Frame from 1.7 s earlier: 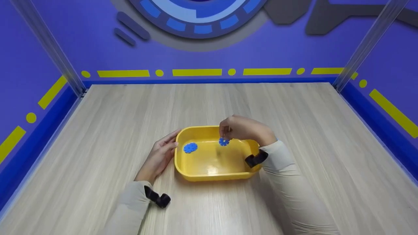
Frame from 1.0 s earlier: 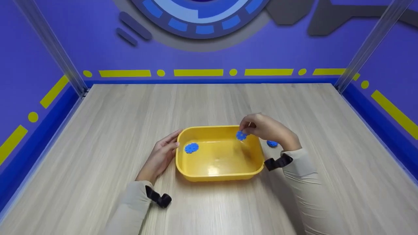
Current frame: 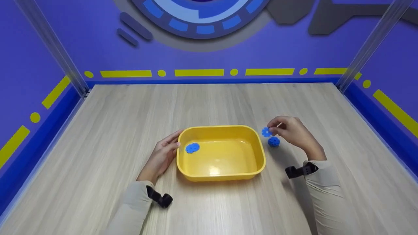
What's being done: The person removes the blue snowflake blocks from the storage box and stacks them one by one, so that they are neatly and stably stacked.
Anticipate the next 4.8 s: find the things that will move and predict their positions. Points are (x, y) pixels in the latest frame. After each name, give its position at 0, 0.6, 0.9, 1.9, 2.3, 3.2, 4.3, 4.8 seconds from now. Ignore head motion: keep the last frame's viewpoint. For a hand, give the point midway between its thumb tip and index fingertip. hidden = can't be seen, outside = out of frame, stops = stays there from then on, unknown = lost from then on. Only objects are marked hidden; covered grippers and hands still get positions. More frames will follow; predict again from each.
blue snowflake block: (266, 132) (273, 136) (275, 137) stops
right hand: (272, 132) (278, 134) (280, 136) (280, 139) (280, 139) (279, 135) (238, 126) (210, 138)

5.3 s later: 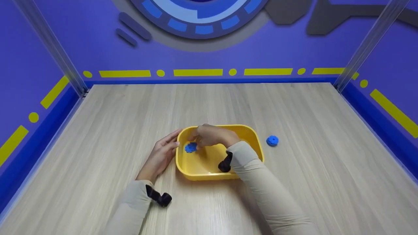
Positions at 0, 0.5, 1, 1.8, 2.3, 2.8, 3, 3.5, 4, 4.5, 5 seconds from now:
blue snowflake block: (192, 147) (194, 149) (196, 153) (201, 150) (205, 146) (217, 139) (223, 136) (241, 132) (258, 132) (268, 133) (272, 136)
blue snowflake block: (189, 149) (192, 151) (194, 155) (201, 151) stops
right hand: (195, 148) (198, 152) (199, 156) (202, 150) (206, 145) (219, 138) (225, 136) (244, 131) (262, 131) (272, 133) (277, 135)

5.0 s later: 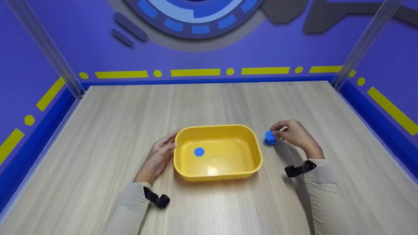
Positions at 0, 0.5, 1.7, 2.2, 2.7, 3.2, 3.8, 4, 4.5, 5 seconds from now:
right hand: (275, 135) (277, 136) (275, 132) (258, 125) (233, 128) (211, 141) (200, 154) (200, 156) (202, 157) (208, 155)

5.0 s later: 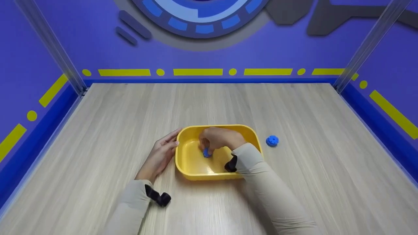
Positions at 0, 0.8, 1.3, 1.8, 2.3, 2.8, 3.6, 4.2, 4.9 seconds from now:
blue snowflake block: (206, 153) (216, 144) (225, 138) (236, 133) (246, 131) (257, 130) (270, 135) (273, 137) (274, 138)
right hand: (209, 154) (219, 145) (228, 138) (238, 134) (249, 131) (262, 130) (275, 134) (279, 137) (279, 138)

